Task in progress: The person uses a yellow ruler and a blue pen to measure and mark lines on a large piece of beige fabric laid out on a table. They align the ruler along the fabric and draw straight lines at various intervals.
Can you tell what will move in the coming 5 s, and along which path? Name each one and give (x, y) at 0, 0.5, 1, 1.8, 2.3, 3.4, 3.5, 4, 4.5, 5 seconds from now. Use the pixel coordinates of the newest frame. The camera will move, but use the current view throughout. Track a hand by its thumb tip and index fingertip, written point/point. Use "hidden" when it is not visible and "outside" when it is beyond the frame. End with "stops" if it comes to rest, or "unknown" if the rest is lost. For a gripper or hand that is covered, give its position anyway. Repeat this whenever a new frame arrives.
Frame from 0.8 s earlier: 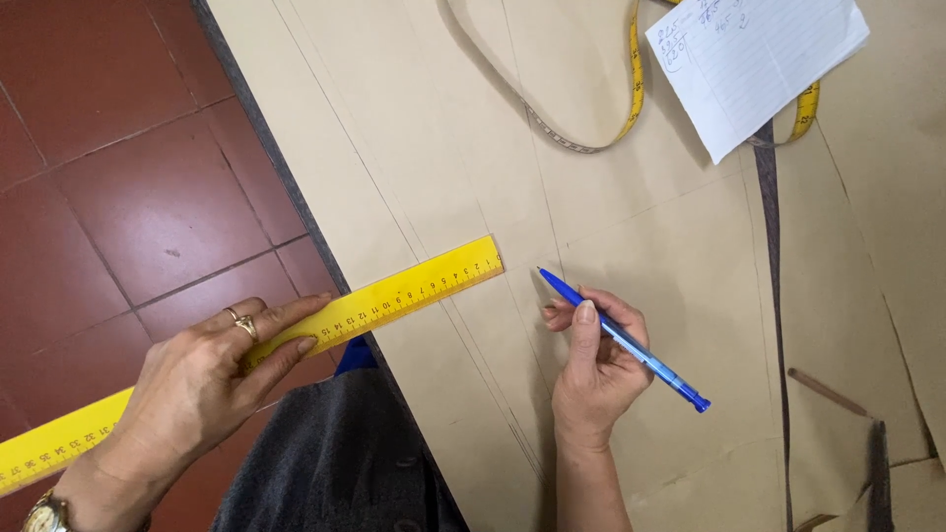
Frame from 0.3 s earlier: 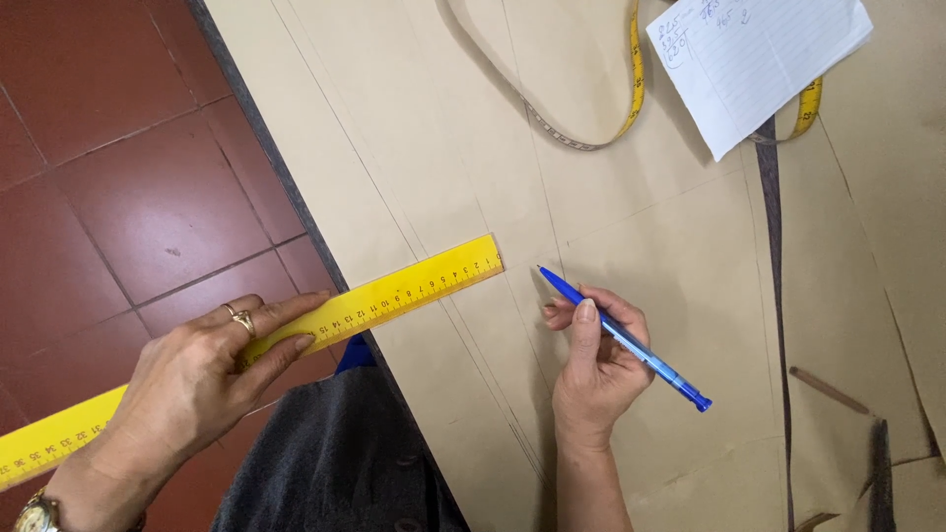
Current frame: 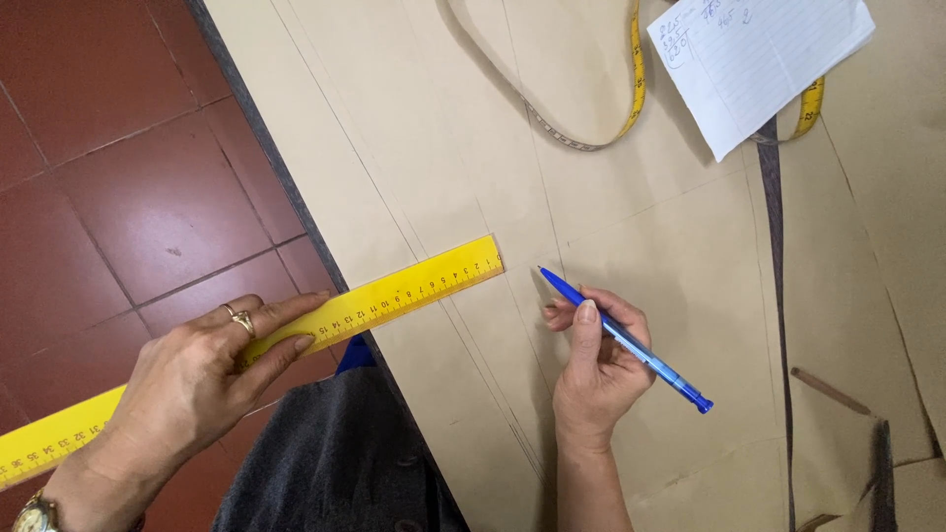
yellow ruler: (328, 319) (324, 320) (326, 321) (325, 320) (335, 309) (388, 293) stops
blue pen: (625, 338) (624, 339) (623, 339) (624, 338) (701, 300) (675, 304) stops
left hand: (297, 348)/(318, 291) (298, 346)/(319, 291) (298, 346)/(318, 290) (300, 346)/(319, 290) (308, 336)/(325, 278) (370, 311)/(391, 268) stops
right hand: (584, 306)/(586, 293) (584, 306)/(586, 293) (584, 304)/(585, 293) (583, 304)/(586, 291) (661, 264)/(659, 254) (624, 274)/(624, 258) stops

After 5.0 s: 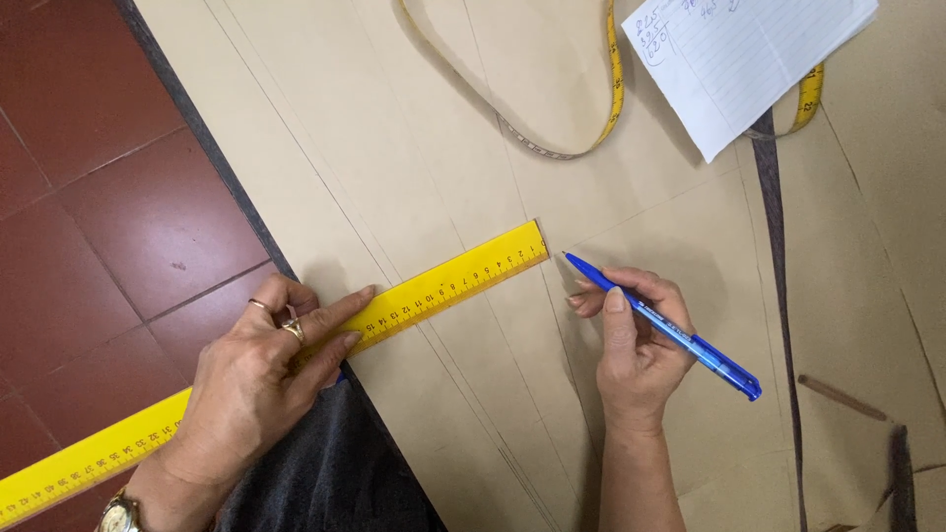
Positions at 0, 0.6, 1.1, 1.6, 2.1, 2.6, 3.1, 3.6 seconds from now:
yellow ruler: (365, 321) (365, 320) (367, 321) (363, 322) (364, 321) (280, 247) outside (340, 467)
blue pen: (662, 325) (662, 326) (650, 322) (647, 321) (647, 321) (666, 319) (586, 494) outside
left hand: (345, 343)/(365, 294) (344, 344)/(364, 294) (341, 345)/(364, 294) (338, 346)/(358, 295) (338, 346)/(361, 294) (241, 300)/(229, 257) outside (220, 399)/(215, 395)
right hand: (610, 292)/(609, 274) (609, 292)/(608, 273) (596, 291)/(591, 277) (591, 290)/(586, 276) (591, 288)/(586, 275) (612, 286)/(609, 280) (546, 448)/(531, 426) outside/(472, 519)

